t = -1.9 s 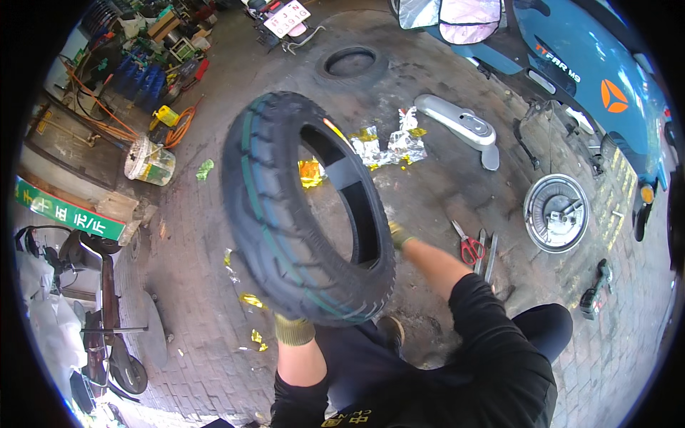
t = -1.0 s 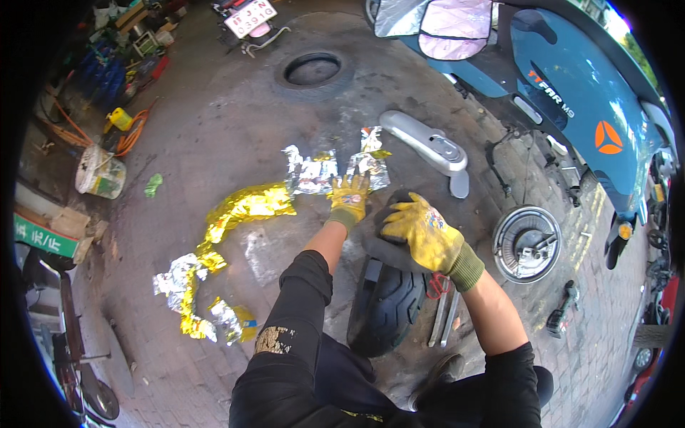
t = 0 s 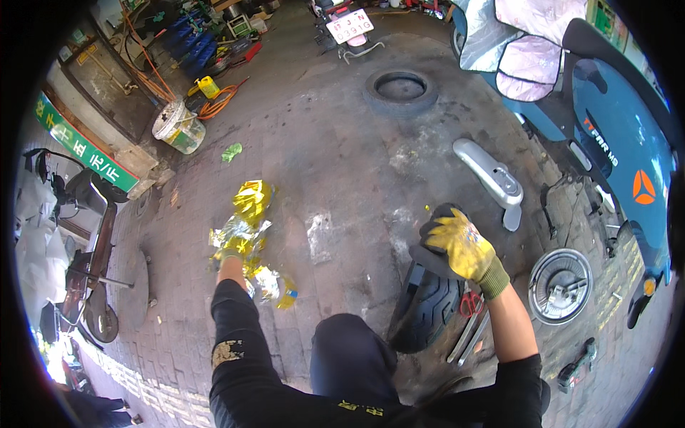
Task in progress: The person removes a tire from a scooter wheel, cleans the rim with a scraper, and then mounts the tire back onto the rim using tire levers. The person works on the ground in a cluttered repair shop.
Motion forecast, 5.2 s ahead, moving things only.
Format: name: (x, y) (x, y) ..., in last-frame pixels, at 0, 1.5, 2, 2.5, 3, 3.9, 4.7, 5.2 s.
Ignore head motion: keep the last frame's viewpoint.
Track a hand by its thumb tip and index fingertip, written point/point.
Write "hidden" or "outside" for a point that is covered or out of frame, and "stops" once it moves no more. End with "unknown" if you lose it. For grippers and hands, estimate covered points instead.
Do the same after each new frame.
new black scooter tire with sticker: (430, 284) (431, 255) (413, 250) (426, 257) (421, 252) (419, 259) (396, 249) (411, 253)
long gold and silver foil wrapping: (245, 227) (217, 265) stops
left hand: (272, 230)/(269, 223) (446, 241)/(431, 199) (429, 232)/(402, 183) (438, 248)/(418, 195) (439, 234)/(411, 188) (423, 238)/(405, 197) (378, 214)/(340, 197) (421, 217)/(380, 191)
right hand: (425, 255)/(430, 249) (413, 265)/(418, 254) (404, 282)/(398, 276) (392, 247)/(379, 251) (408, 255)/(400, 257) (428, 216)/(428, 205) (440, 307)/(439, 313) (413, 167)/(425, 146)

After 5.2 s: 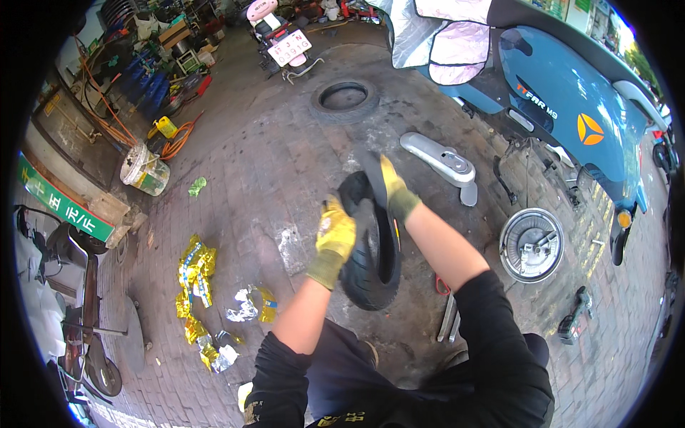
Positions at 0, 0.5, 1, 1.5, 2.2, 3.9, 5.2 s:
new black scooter tire with sticker: (367, 241) (405, 249) (414, 273) (423, 266) (449, 270) (531, 246) (574, 212)
left hand: (368, 205)/(329, 191) (396, 224)/(391, 220) (375, 260)/(385, 212) (381, 262)/(387, 220) (415, 254)/(412, 225) (514, 201)/(504, 205) (529, 133)/(536, 140)
right hand: (353, 163)/(362, 144) (395, 212)/(397, 187) (435, 306)/(434, 252) (452, 286)/(468, 232) (489, 306)/(498, 273) (572, 251)/(567, 252) (631, 250)/(613, 238)

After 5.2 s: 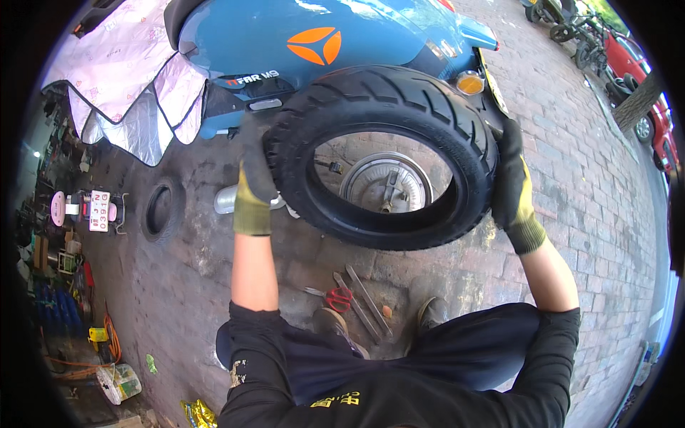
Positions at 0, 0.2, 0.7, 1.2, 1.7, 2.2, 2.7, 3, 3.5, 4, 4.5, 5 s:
new black scooter tire with sticker: (381, 158) (381, 147) (386, 196) (383, 197) (388, 189) (395, 177) (389, 190) (384, 196) (378, 183) (364, 239) (328, 222) (251, 223)
left hand: (257, 129)/(282, 117) (233, 137)/(257, 120) (312, 174)/(318, 157) (320, 175)/(329, 168) (334, 155)/(340, 168) (336, 162)/(333, 172) (328, 164)/(324, 174) (309, 174)/(319, 191) (314, 185)/(318, 188) (285, 219)/(289, 208) (265, 208)/(253, 178) (260, 169)/(251, 171)
right hand: (516, 126)/(476, 126) (535, 134)/(498, 119) (471, 165)/(457, 160) (459, 176)/(451, 178) (444, 165)/(450, 157) (442, 162)/(446, 159) (433, 162)/(436, 162) (407, 144)/(412, 142) (423, 134)/(432, 131) (407, 245)/(425, 220) (376, 257)/(391, 216) (318, 267)/(322, 266)

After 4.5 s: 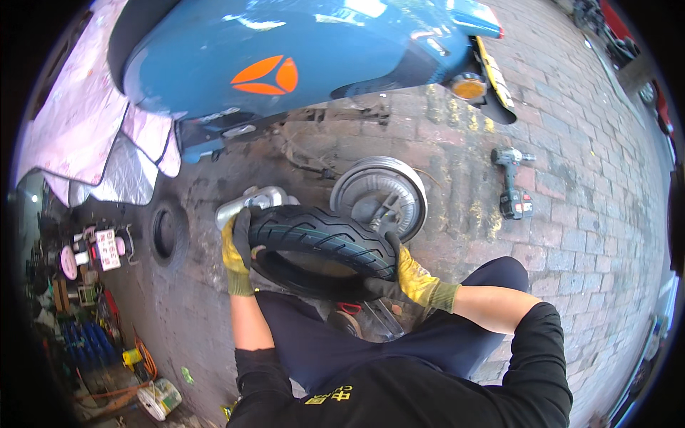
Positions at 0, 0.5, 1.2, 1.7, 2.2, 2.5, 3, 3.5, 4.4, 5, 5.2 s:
new black scooter tire with sticker: (323, 254) (272, 261) (274, 232) stops
left hand: (260, 237)/(242, 211) (246, 203)/(238, 203) (122, 413)/(99, 390) unknown
right hand: (375, 280)/(388, 232) (323, 282)/(327, 276) (210, 321)/(229, 313) unknown

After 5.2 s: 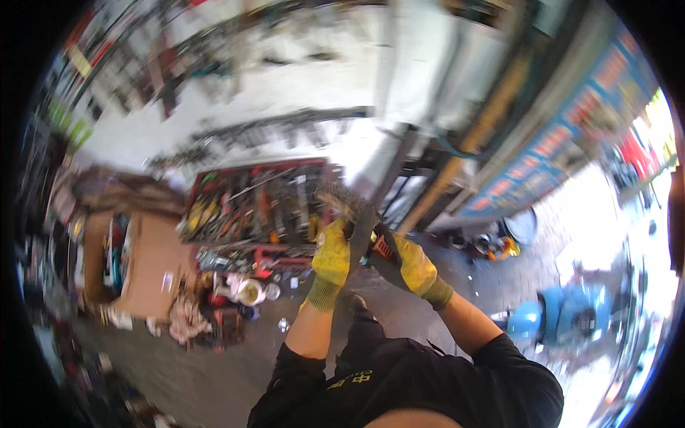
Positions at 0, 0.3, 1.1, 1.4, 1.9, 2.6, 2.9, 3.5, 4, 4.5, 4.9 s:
wire brush with red and black handle: (359, 219) (507, 294) (572, 406) (580, 417) (589, 417) (611, 410) hidden (633, 365) (637, 341) (634, 319) (614, 318)
left hand: (366, 236)/(348, 221) (508, 293)/(496, 293) (577, 408)/(569, 407) (584, 419)/(577, 415) (589, 417)/(587, 413) (611, 409)/(609, 410) unknown
right hand: (376, 256)/(380, 227) (517, 327)/(536, 308) (559, 416)/(567, 411) (569, 423)/(574, 421) (586, 422)/(587, 418) unknown

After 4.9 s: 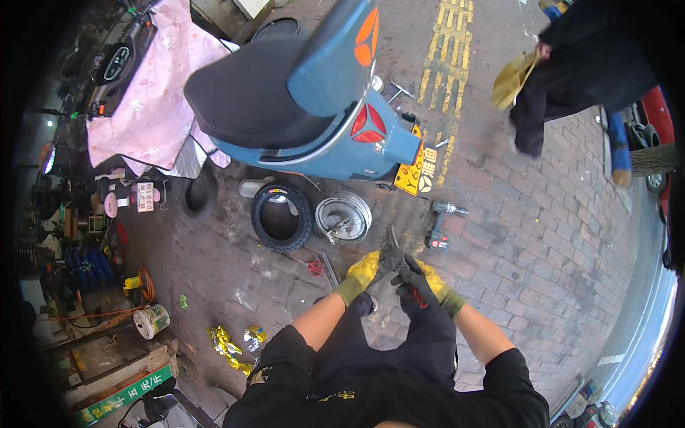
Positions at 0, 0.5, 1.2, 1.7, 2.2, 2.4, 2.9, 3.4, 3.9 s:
wire brush with red and black handle: (402, 262) (376, 204) (373, 208) (361, 201) (380, 210) (364, 198) (378, 211) (365, 194) (377, 208)
left hand: (377, 265)/(376, 251) (364, 216)/(352, 196) (364, 215)/(344, 200) (358, 214)/(341, 201) (350, 206)/(333, 199) (354, 206)/(337, 199) (369, 217)/(351, 203) (367, 218)/(360, 206) (356, 207)/(333, 201)
right hand: (403, 271)/(398, 258) (382, 212)/(376, 198) (377, 216)/(373, 203) (374, 216)/(368, 203) (382, 219)/(375, 208) (374, 207)/(368, 197) (380, 217)/(375, 207) (376, 209)/(369, 198) (382, 216)/(375, 205)

